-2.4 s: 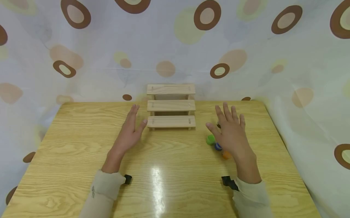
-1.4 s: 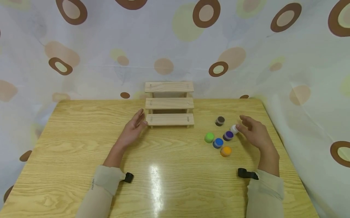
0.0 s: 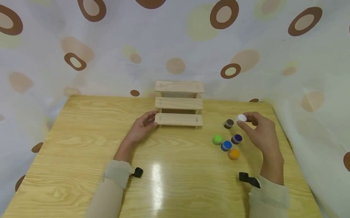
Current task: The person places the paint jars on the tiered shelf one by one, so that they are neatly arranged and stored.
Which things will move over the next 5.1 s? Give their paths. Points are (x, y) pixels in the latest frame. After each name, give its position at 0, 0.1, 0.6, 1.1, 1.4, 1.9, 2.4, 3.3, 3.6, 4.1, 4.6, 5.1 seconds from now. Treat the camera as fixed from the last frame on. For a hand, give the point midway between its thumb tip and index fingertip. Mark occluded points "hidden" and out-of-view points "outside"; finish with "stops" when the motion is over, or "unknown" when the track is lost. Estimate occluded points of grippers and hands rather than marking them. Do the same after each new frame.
white paint jar: (241, 119) (232, 117) (192, 114) (177, 116) (171, 116) (168, 117) stops
right hand: (241, 119) (232, 117) (194, 114) (179, 115) (174, 115) (170, 116) (172, 115) (206, 103) (219, 104) (233, 109) (233, 115) (230, 120)

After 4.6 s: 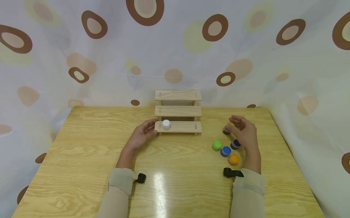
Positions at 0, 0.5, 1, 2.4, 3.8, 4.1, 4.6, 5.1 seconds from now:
dark brown paint jar: (226, 130) (228, 129) (228, 129) (209, 121) (197, 122) (194, 123) (191, 125) (190, 125)
right hand: (231, 120) (228, 125) (229, 125) (210, 119) (198, 120) (195, 121) (192, 122) (191, 123)

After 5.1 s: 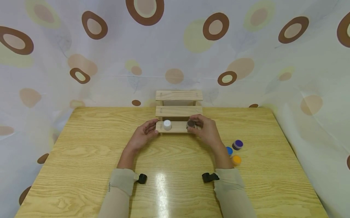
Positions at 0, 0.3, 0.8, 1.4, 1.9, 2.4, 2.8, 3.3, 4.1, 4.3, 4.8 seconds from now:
purple paint jar: (237, 145) (237, 145) (237, 145) (237, 145) (237, 145) (237, 145) (237, 145) (238, 145) (238, 138) (236, 134) (227, 126)
right hand: (192, 123) (192, 123) (197, 122) (219, 119) (239, 124) (246, 134) (243, 138) (241, 141) (241, 134) (240, 130) (231, 122)

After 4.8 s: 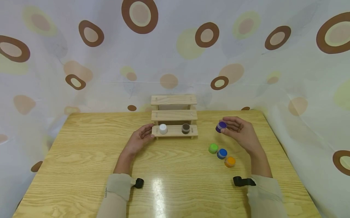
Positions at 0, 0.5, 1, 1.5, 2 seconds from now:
purple paint jar: (221, 127) (206, 120) (190, 115) (174, 114) (165, 113)
right hand: (224, 124) (210, 118) (193, 113) (178, 111) (169, 110)

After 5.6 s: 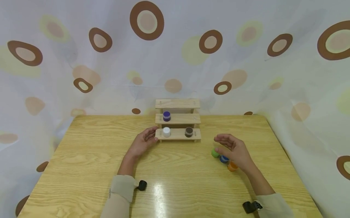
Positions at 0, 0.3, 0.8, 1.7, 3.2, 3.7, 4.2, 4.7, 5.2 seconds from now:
green paint jar: (215, 153) (215, 153) (216, 152) (215, 149) (198, 121) (194, 117) (191, 115) stops
right hand: (218, 142) (217, 145) (215, 150) (215, 147) (199, 120) (194, 116) (192, 114) stops

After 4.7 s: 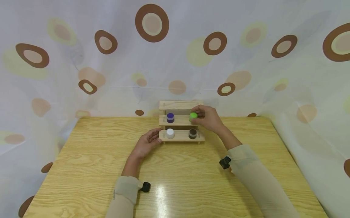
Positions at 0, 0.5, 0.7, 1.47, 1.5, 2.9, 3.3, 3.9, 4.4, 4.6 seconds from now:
blue paint jar: (228, 159) (228, 159) (228, 159) (228, 159) (228, 159) (228, 159) (230, 160) (230, 159) (230, 148) (228, 143)
right hand: (195, 116) (195, 116) (199, 116) (215, 120) (216, 120) (230, 151) (228, 155) (229, 155) (229, 145) (227, 140)

